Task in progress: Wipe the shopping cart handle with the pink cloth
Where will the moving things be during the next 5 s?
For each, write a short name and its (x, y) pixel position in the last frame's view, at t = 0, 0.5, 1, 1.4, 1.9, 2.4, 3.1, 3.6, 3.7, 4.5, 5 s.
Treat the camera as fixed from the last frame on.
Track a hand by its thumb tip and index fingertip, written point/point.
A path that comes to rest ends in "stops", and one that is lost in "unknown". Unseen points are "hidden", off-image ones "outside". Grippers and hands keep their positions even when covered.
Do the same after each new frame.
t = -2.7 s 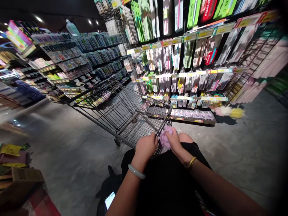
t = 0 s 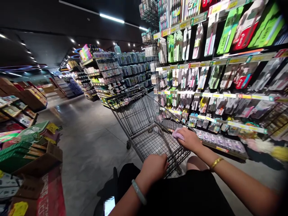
pink cloth: (177, 135) (161, 133) (149, 141) (143, 145) (152, 140) (151, 129) (143, 135) (147, 150) (147, 151) (145, 156) (154, 143)
black wire shopping cart: (149, 129) (143, 126) (139, 126) (136, 126) (135, 125) (132, 127) (128, 130) (133, 133) (134, 134) (147, 133) (147, 133)
left hand: (168, 163)/(164, 161) (149, 154)/(144, 153) (135, 146)/(130, 152) (137, 139)/(136, 146) (138, 141)/(133, 149) (128, 145)/(124, 153) (112, 152)/(107, 161) (107, 154)/(105, 161) (106, 154)/(106, 159) (133, 159)/(132, 156) (132, 162)/(129, 170)
right hand: (179, 137)/(177, 134) (162, 137)/(159, 133) (151, 141)/(147, 140) (144, 149)/(140, 147) (153, 146)/(149, 145) (152, 129)/(150, 129) (144, 139)/(143, 137) (145, 146)/(144, 147) (145, 148)/(143, 148) (143, 151)/(141, 151) (154, 139)/(151, 139)

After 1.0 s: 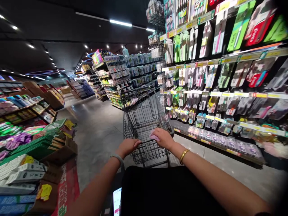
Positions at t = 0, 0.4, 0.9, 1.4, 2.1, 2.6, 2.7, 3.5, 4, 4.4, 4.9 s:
pink cloth: (154, 137) (148, 140) (157, 136) (156, 127) (149, 131) (153, 145) (152, 146) (151, 150) (159, 139) (139, 154) (165, 137)
black wire shopping cart: (145, 123) (143, 122) (142, 122) (139, 124) (135, 126) (139, 130) (141, 130) (153, 129) (153, 129) (153, 129) (155, 131)
left hand: (141, 141)/(137, 146) (143, 135)/(142, 141) (144, 136)/(139, 144) (135, 139)/(131, 147) (121, 145)/(117, 153) (116, 147)/(115, 153) (116, 146)/(116, 151) (140, 152)/(139, 149) (139, 154)/(136, 161) (137, 158)/(135, 167) (136, 160)/(135, 168)
right hand: (156, 137)/(153, 136) (150, 144)/(146, 142) (158, 141)/(154, 140) (158, 126)/(155, 126) (149, 135)/(149, 134) (151, 141)/(149, 142) (150, 143)/(149, 143) (149, 145)/(147, 145) (159, 135)/(157, 135) (143, 155)/(143, 153) (167, 135)/(164, 134)

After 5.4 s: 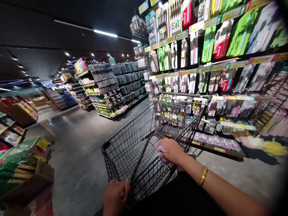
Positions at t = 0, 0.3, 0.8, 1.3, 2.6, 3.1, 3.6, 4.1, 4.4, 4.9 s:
pink cloth: (162, 154) (163, 156) (158, 157) (147, 159) (146, 157) (151, 149) (172, 147) (189, 150) (190, 150) (193, 151)
black wire shopping cart: (152, 142) (156, 143) (160, 146) (157, 143) (164, 143) (167, 140) (173, 138) (181, 142) (184, 143) (188, 141)
left hand: (128, 180)/(125, 192) (127, 181)/(124, 193) (125, 179)/(122, 192) (113, 173)/(112, 181) (105, 159)/(103, 167) (113, 146)/(112, 152) (122, 142)/(121, 148) (141, 144)/(141, 145) (149, 148)/(144, 153) (151, 149)/(145, 154)
right hand: (162, 150)/(159, 149) (163, 153)/(161, 152) (153, 161)/(151, 159) (149, 160)/(143, 155) (151, 165)/(146, 154) (154, 156)/(151, 149) (174, 151)/(169, 147) (193, 155)/(185, 147) (196, 155)/(187, 148) (196, 154)/(189, 148)

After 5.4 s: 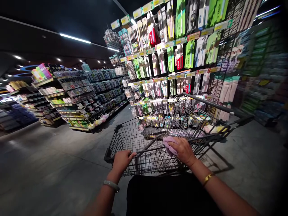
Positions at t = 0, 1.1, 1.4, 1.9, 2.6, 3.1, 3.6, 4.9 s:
pink cloth: (170, 145) (170, 145) (170, 146) (166, 147) (119, 157) (123, 159) (140, 153) (149, 155)
black wire shopping cart: (166, 138) (170, 137) (175, 136) (172, 139) (168, 139) (168, 141) (169, 140) (170, 142)
left hand: (136, 152)/(130, 158) (137, 152)/(130, 159) (137, 153)/(131, 161) (125, 150)/(122, 160) (116, 155)/(117, 161) (120, 155)/(122, 155) (132, 149)/(135, 152) (142, 156)/(140, 160)
right hand: (173, 146)/(167, 142) (174, 146)/(168, 143) (174, 147)/(168, 144) (164, 147)/(162, 142) (122, 160)/(122, 155) (127, 161)/(122, 156) (148, 156)/(141, 150) (153, 154)/(153, 150)

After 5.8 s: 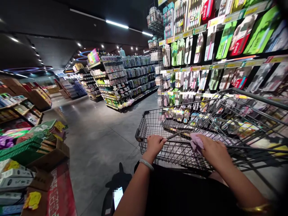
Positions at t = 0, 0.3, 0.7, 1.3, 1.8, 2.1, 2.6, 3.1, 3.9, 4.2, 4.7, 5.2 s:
pink cloth: (196, 142) (191, 142) (195, 146) (192, 147) (206, 144) (203, 143) (209, 145) (232, 143) (256, 149) (275, 148) outside outside
black wire shopping cart: (200, 133) (203, 134) (202, 133) (202, 133) (203, 132) (200, 131) (200, 131) (191, 131) (201, 133) (205, 130) (197, 128) (196, 128)
left hand: (166, 139)/(163, 143) (168, 139)/(168, 137) (180, 145)/(176, 143) (180, 148)/(177, 144) (182, 146)/(177, 144) (197, 144)/(192, 136) (193, 140)/(190, 143) (192, 138)/(188, 142) (246, 152)/(271, 139) (260, 147)/(276, 140) outside outside
right hand: (204, 146)/(197, 136) (199, 147)/(189, 137) (207, 156)/(194, 146) (203, 155)/(192, 146) (213, 152)/(203, 140) (211, 151)/(200, 141) (223, 151)/(209, 144) (242, 153)/(228, 143) (244, 155)/(245, 141) outside outside outside

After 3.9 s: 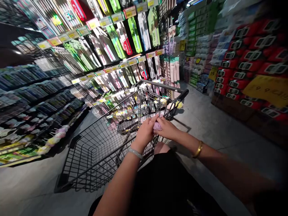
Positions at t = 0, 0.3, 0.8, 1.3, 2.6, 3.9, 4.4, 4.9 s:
pink cloth: (157, 125) (164, 118) (176, 106) (175, 116) (163, 134) (153, 136) (147, 141) (140, 144)
black wire shopping cart: (124, 138) (124, 134) (125, 132) (125, 132) (126, 135) (132, 128) stops
left hand: (155, 131)/(158, 115) (159, 122)/(162, 113) (169, 110)/(172, 104) (170, 114)/(173, 112) (165, 137)/(165, 136) (149, 137)/(147, 135) (142, 140)/(139, 139) (136, 142)/(133, 140)
right hand: (154, 134)/(152, 123) (174, 89)/(174, 90) (167, 94)/(170, 93) (168, 94)/(169, 86) (160, 98)/(162, 97) (143, 121)/(150, 122) stops

